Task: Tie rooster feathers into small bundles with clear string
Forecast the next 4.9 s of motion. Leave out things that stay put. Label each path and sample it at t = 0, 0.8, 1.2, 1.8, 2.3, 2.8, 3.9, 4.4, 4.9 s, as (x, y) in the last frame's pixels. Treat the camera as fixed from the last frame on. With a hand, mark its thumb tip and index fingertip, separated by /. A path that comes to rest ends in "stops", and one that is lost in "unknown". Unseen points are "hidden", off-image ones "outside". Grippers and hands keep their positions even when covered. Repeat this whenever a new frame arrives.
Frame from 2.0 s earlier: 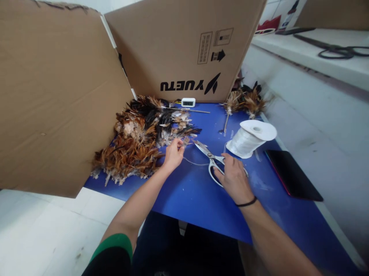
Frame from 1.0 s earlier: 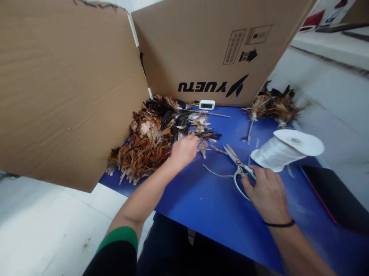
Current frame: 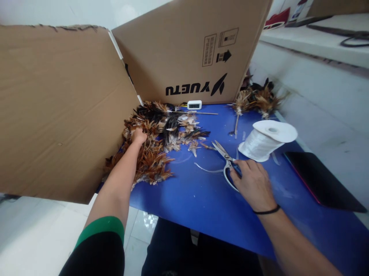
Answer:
left hand: (147, 135)/(144, 133) (149, 133)/(151, 132) (152, 135)/(151, 135) (150, 133)/(149, 132) (150, 131)/(149, 130) (152, 133)/(152, 131) (152, 128)/(150, 130) (150, 124)/(149, 128) (149, 128)/(148, 132)
right hand: (232, 168)/(235, 164) (231, 168)/(233, 165) (231, 168)/(233, 166) (231, 168)/(233, 166) (231, 168)/(233, 167) (231, 168)/(233, 167) (232, 168)/(232, 167) (230, 166)/(230, 164) (164, 143)/(155, 139)

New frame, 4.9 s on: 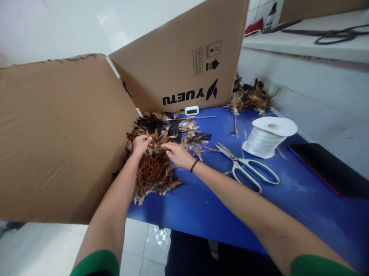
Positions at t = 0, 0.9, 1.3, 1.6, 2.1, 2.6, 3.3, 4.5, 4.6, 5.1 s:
small bunch of brown rooster feathers: (156, 142) (149, 141) (159, 140) (174, 145) (204, 146) (208, 150) (213, 149) (205, 151) stops
left hand: (151, 138)/(151, 142) (144, 136)/(145, 139) (161, 136)/(159, 142) (172, 137)/(171, 140) (183, 141)/(184, 143) (180, 156)/(181, 157) (210, 159)/(208, 164) stops
right hand: (168, 151)/(159, 148) (159, 144)/(155, 143) (161, 145)/(162, 149) (178, 152)/(180, 157) (203, 155)/(204, 158) (205, 158)/(209, 162) (209, 155)/(209, 156) (207, 158)/(209, 155) stops

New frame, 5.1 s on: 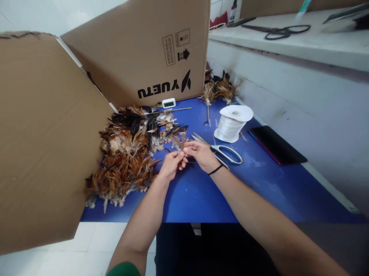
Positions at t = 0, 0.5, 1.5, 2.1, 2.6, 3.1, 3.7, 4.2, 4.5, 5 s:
small bunch of brown rooster feathers: (183, 144) (185, 144) (185, 142) (185, 143) (184, 144) (178, 141) (130, 135) (133, 134) (140, 134) (155, 134)
left hand: (186, 152)/(186, 156) (186, 151)/(185, 157) (184, 150)/(184, 158) (184, 150)/(184, 157) (183, 151)/(184, 156) (178, 148)/(180, 150) (133, 143)/(138, 142) (136, 142)/(141, 141) (144, 141)/(148, 141) (152, 142)/(158, 142)
right hand: (183, 150)/(185, 146) (182, 149)/(183, 153) (182, 150)/(184, 151) (182, 148)/(185, 151) (183, 147)/(185, 151) (186, 144)/(184, 146) (177, 146)/(175, 147) (171, 148)/(172, 149) (171, 141)/(175, 141) (168, 128)/(167, 126)

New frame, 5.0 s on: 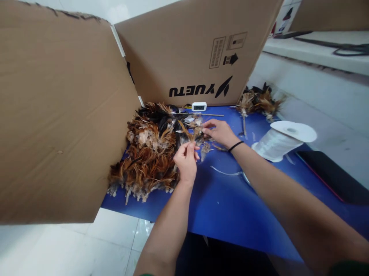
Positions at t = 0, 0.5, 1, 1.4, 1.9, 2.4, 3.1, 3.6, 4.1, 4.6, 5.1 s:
small bunch of brown rooster feathers: (190, 134) (200, 136) (201, 136) (200, 136) (200, 137) (200, 137) (194, 134) (191, 134) (200, 136) stops
left hand: (192, 143)/(195, 143) (190, 146)/(192, 144) (191, 146)/(194, 144) (192, 146)/(197, 145) (193, 146)/(197, 145) (192, 146)/(196, 144) (187, 145)/(192, 144) (189, 142)/(192, 141) (196, 144)/(199, 145) (203, 145)/(203, 148) (206, 147)/(206, 151)
right hand: (202, 131)/(202, 129) (161, 138)/(160, 139) (164, 137)/(165, 138) (169, 134)/(164, 134) (166, 132)/(163, 134) (159, 134)/(159, 135) (163, 122)/(167, 123) (190, 121)/(196, 124) (201, 128)/(203, 128) (202, 141)/(203, 142) (205, 139)/(204, 138)

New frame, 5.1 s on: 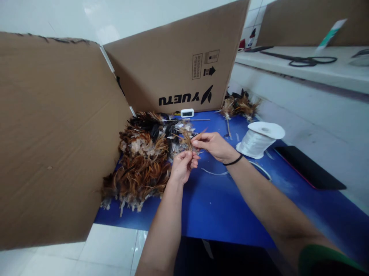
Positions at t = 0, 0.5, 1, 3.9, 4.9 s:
small bunch of brown rooster feathers: (190, 143) (190, 143) (191, 144) (165, 139) (189, 144)
left hand: (194, 151)/(195, 155) (194, 151)/(196, 155) (196, 152)/(197, 156) (166, 147)/(173, 149) (193, 151)/(193, 151)
right hand: (191, 143)/(192, 142) (192, 147)/(193, 145) (193, 148)/(193, 148) (143, 137)/(150, 137) (195, 149)/(200, 149)

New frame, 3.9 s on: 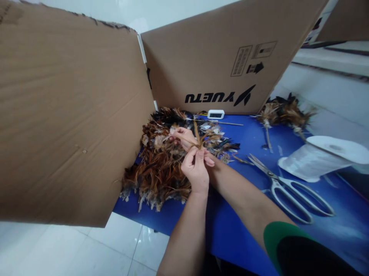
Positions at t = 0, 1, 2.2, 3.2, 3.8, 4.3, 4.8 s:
small bunch of brown rooster feathers: (198, 139) (227, 149) (257, 169) stops
left hand: (200, 148)/(206, 151) (232, 158)/(228, 158) (259, 180)/(248, 183) (256, 179)/(248, 182) (258, 180)/(248, 183) (254, 178)/(247, 181) (255, 179)/(247, 183)
right hand: (169, 133)/(175, 134) (236, 156)/(240, 157) (258, 178)/(258, 179) (268, 173)/(266, 170) (266, 175)/(262, 172) (271, 173)/(263, 167) (270, 178)/(264, 174)

